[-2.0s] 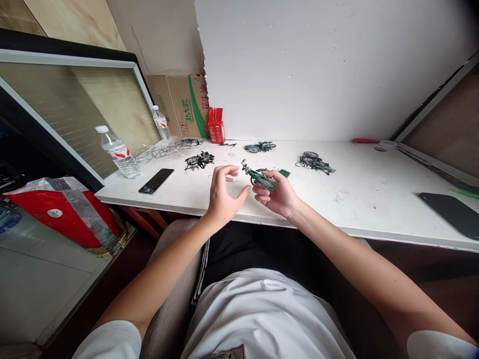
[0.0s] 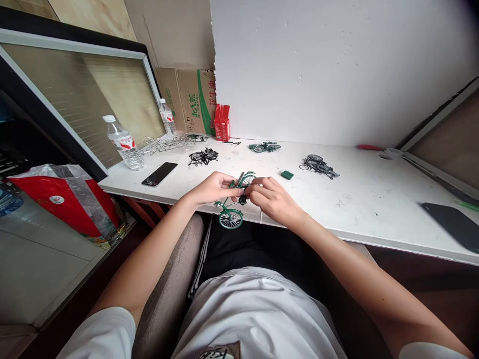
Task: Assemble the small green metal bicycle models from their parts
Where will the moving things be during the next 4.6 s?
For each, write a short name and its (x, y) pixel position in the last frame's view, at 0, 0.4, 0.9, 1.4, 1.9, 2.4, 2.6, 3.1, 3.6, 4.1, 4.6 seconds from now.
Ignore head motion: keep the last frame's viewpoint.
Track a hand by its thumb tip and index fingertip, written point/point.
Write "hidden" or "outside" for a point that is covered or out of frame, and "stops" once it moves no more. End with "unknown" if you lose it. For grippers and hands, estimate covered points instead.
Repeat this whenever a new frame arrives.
green model bicycle: (236, 200) (238, 194) (244, 185) (250, 182) (257, 178) (250, 179) (254, 176) (254, 177) (253, 177) (255, 177) (252, 180)
left hand: (249, 195)/(244, 195) (246, 185)/(240, 187) (248, 184)/(248, 181) (248, 185)/(250, 183) (250, 185)/(256, 177) (249, 180)/(251, 174) (252, 184)/(256, 177) (251, 185)/(256, 177) (254, 183)/(255, 179) (253, 183)/(257, 182) (249, 179)/(251, 179)
right hand: (252, 197)/(250, 204) (272, 175)/(265, 189) (250, 184)/(252, 187) (255, 183)/(258, 189) (257, 179)/(264, 187) (259, 176)/(260, 182) (261, 173)/(265, 182) (259, 174)/(267, 185) (259, 175)/(263, 184) (259, 178)/(261, 185) (258, 175)/(267, 188)

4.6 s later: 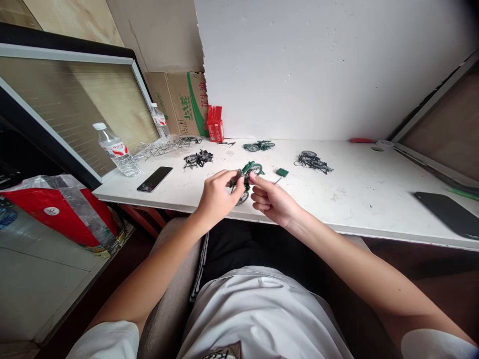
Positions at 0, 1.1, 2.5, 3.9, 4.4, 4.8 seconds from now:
green model bicycle: (245, 179) (246, 194) (243, 187) (255, 169) (253, 174) (245, 177)
thin mini screwdriver: (275, 182) (286, 175) hidden (315, 157) (304, 162) (295, 164)
left hand: (242, 179)/(244, 179) (250, 183)/(251, 175) (247, 185)/(251, 179) (234, 180)/(238, 168) (241, 178)/(243, 175) (236, 172)/(235, 173)
right hand: (250, 174)/(260, 187) (256, 176)/(256, 177) (252, 193)/(254, 186) (280, 153)/(279, 159) (277, 156)/(275, 163) (270, 163)/(270, 168)

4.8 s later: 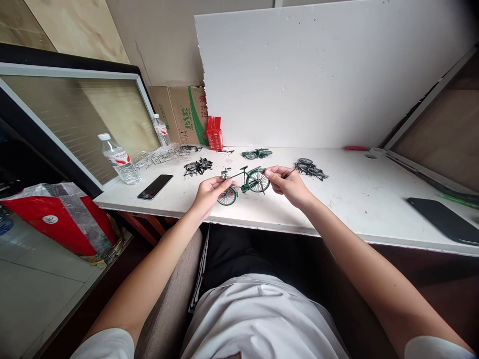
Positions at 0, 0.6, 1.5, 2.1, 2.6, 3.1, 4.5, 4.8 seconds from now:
green model bicycle: (243, 184) (242, 187) (240, 189) (243, 192) (246, 195) (244, 196) (255, 199) (259, 195)
small green square bag part: hidden hidden (279, 180) (280, 171) (254, 185) (247, 192) (253, 197) (258, 193)
left hand: (234, 180)/(234, 181) (235, 183)/(232, 181) (233, 185)/(229, 183) (236, 187)/(232, 185) (240, 191)/(235, 187) (242, 193)/(237, 190) (243, 196)/(239, 193) (244, 199)/(240, 191)
right hand: (266, 171)/(266, 176) (264, 177)/(264, 180) (279, 184)/(283, 177) (278, 175)/(282, 171) (256, 191)/(254, 179) (252, 195)/(248, 187) (262, 191)/(261, 193) (267, 188)/(267, 190)

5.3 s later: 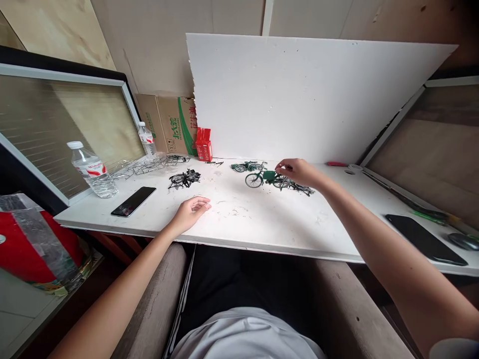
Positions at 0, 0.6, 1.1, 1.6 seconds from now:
green model bicycle: (266, 177) (279, 156) (284, 158) (283, 159)
small green square bag part: (269, 177) (280, 155) (285, 158) (284, 158)
right hand: (277, 170)/(277, 173) (287, 151)/(287, 152) (290, 152)/(290, 155) (289, 153)/(290, 155)

